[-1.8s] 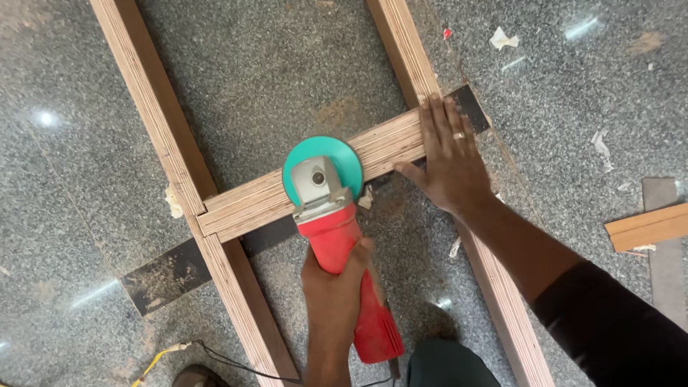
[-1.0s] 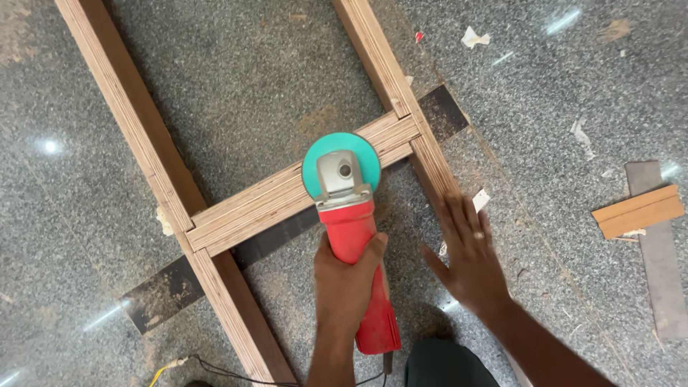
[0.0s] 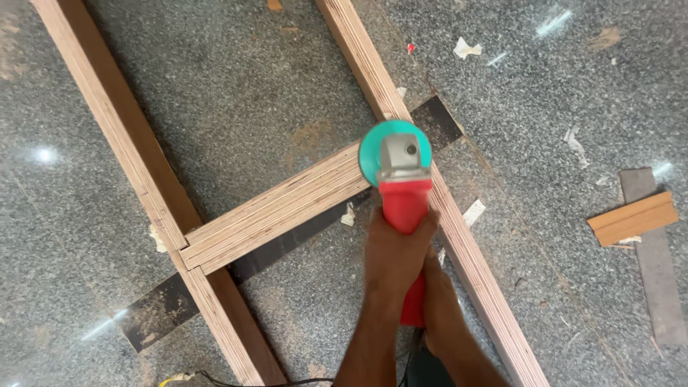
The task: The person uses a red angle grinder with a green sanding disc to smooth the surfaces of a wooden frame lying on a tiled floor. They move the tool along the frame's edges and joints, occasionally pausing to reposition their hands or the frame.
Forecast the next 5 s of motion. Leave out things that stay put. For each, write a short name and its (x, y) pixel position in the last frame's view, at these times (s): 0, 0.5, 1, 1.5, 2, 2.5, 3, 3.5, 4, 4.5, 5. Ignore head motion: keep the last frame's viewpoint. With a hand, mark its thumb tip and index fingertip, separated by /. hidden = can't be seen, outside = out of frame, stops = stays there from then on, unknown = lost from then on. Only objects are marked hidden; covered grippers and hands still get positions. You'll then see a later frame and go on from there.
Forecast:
red angle grinder with green disc: (405, 207) (406, 206) (399, 218) (395, 208) (377, 208) (380, 205) (369, 217) (359, 228) (323, 250) (279, 270) (237, 292)
left hand: (434, 212)/(402, 209) (432, 211)/(402, 206) (430, 222)/(398, 217) (427, 212)/(407, 208) (406, 215)/(385, 216) (406, 215)/(384, 219) (398, 229)/(381, 225) (376, 239)/(354, 235) (336, 262)/(322, 262) (287, 281)/(280, 282) (248, 296)/(249, 302)
right hand: (433, 251)/(403, 249) (432, 248)/(401, 251) (427, 260)/(397, 262) (420, 254)/(391, 253) (403, 250)/(373, 260) (407, 248)/(375, 254) (399, 261)/(373, 274) (394, 266)/(370, 270) (363, 283)/(344, 292) (322, 296)/(306, 309) (281, 316)/(270, 331)

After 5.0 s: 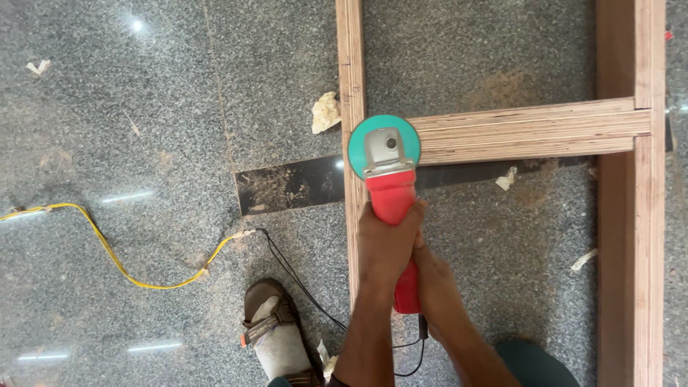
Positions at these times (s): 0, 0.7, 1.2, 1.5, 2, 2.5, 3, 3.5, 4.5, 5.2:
red angle grinder with green disc: (392, 197) (360, 204) (376, 200) (462, 197) (583, 192) (478, 171) (323, 134) (53, 54) (116, 211) hidden
left hand: (424, 201)/(409, 210) (388, 208)/(379, 212) (406, 201)/(395, 202) (504, 204)/(481, 207) (634, 210)/(577, 195) (512, 190)/(495, 190) (359, 165)/(336, 176) (187, 162)/(151, 165) (309, 193)/(296, 205) unknown
right hand: (421, 239)/(392, 251) (391, 243)/(371, 264) (407, 240)/(388, 264) (486, 247)/(449, 257) (587, 253)/(542, 242) (593, 155)/(654, 120) (596, 169)/(614, 123) (589, 176)/(645, 120) (620, 206)/(623, 141) outside

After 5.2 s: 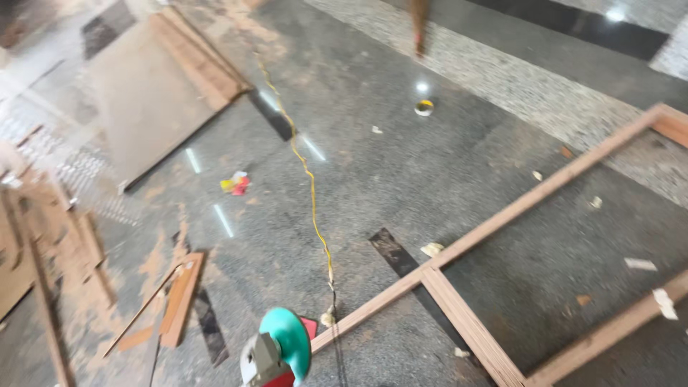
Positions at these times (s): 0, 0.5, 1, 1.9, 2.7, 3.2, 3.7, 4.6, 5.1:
red angle grinder with green disc: (274, 353) outside outside outside outside outside outside outside outside
black and yellow power cord: (331, 282) (316, 382) outside outside outside outside outside stops
left hand: (304, 357)/(307, 358) outside outside outside outside outside outside outside outside
right hand: (428, 360)/(426, 363) outside outside outside outside outside outside outside outside

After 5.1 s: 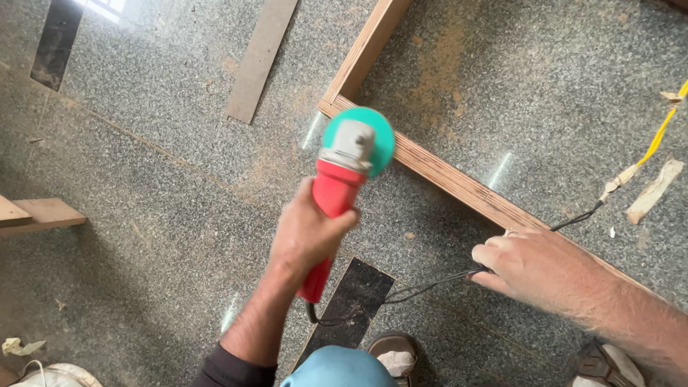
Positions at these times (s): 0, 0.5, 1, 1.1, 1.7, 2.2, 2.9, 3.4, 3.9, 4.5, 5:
red angle grinder with green disc: (337, 189) (311, 175) (358, 220) (374, 224) (290, 184) (292, 183) (348, 209) (357, 212) (417, 247) (439, 251) (388, 228)
black and yellow power cord: (598, 205) (617, 218) (608, 215) (612, 215) (612, 214) (614, 216) (627, 224) (652, 231) (670, 237) outside (661, 290)
left hand: (350, 217)/(325, 192) (335, 195)/(310, 180) (371, 242)/(344, 212) (382, 250)/(356, 218) (311, 196)/(289, 184) (314, 196)/(291, 186) (368, 229)/(343, 208) (380, 232)/(352, 211) (419, 272)/(393, 235) (444, 280)/(417, 246) (413, 252)/(379, 228)
right hand: (477, 285)/(490, 270) (491, 302)/(519, 291) (490, 306)/(511, 292) (490, 307)/(511, 293) (487, 306)/(513, 295) (484, 307)/(510, 293) (506, 325)/(526, 307) (527, 346)/(549, 327) (559, 365)/(576, 343) (623, 365)/(617, 332) (657, 328)/(678, 320)

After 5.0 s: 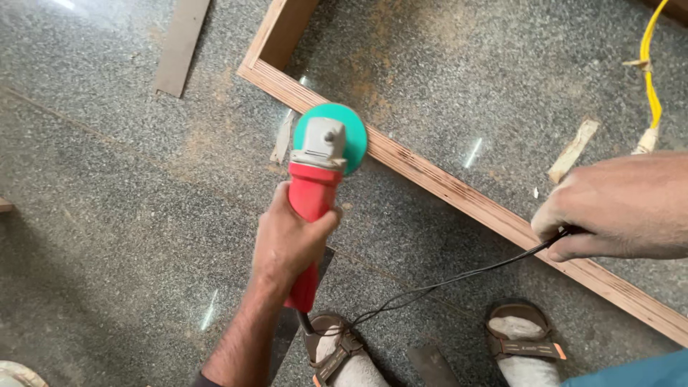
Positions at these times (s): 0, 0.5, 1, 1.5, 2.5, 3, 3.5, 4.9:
red angle grinder with green disc: (313, 192) (330, 198) (380, 231) (330, 205) (382, 233) (361, 232) (346, 226) (430, 259)
black and yellow power cord: (559, 234) (559, 245) (549, 244) (546, 242) (543, 256) (544, 253) (546, 255) (617, 277)
left hand: (336, 215)/(306, 194) (354, 220)/(323, 200) (388, 256)/(359, 223) (352, 225)/(324, 205) (392, 254)/(361, 223) (377, 255)/(347, 226) (367, 248)/(336, 220) (445, 279)/(407, 245)
right hand: (553, 269)/(574, 262) (558, 277)/(564, 266) (551, 274)/(561, 264) (547, 274)/(555, 262) (553, 282)/(554, 268) (554, 281)/(560, 268) (552, 282)/(556, 268) (623, 311)/(641, 290)

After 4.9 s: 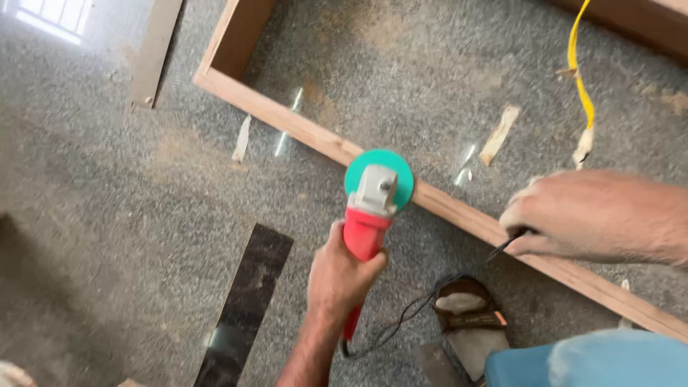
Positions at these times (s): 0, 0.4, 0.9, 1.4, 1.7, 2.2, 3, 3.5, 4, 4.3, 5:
red angle grinder with green disc: (364, 233) (351, 221) (375, 241) (390, 255) (317, 219) (375, 251) (350, 247) (339, 227) (387, 251) (411, 266) (451, 282)
black and yellow power cord: (516, 234) (547, 227) (553, 258) (542, 262) (531, 265) (532, 272) (529, 272) (544, 276) (568, 283) (572, 282) (683, 321)
left hand: (376, 249)/(346, 223) (373, 238)/(343, 224) (391, 257)/(362, 237) (403, 273)/(374, 250) (345, 235)/(319, 222) (388, 273)/(361, 247) (365, 269)/(340, 246) (361, 247)/(335, 230) (410, 272)/(379, 250) (430, 288)/(400, 264) (477, 303)/(438, 278)
right hand: (518, 263)/(538, 245) (546, 259)/(561, 238) (554, 285)/(559, 263) (549, 287)/(547, 263) (539, 292)/(534, 267) (540, 299)/(535, 272) (537, 301)/(537, 277) (549, 301)/(552, 282) (569, 308)/(567, 285) (572, 307)/(569, 281) outside

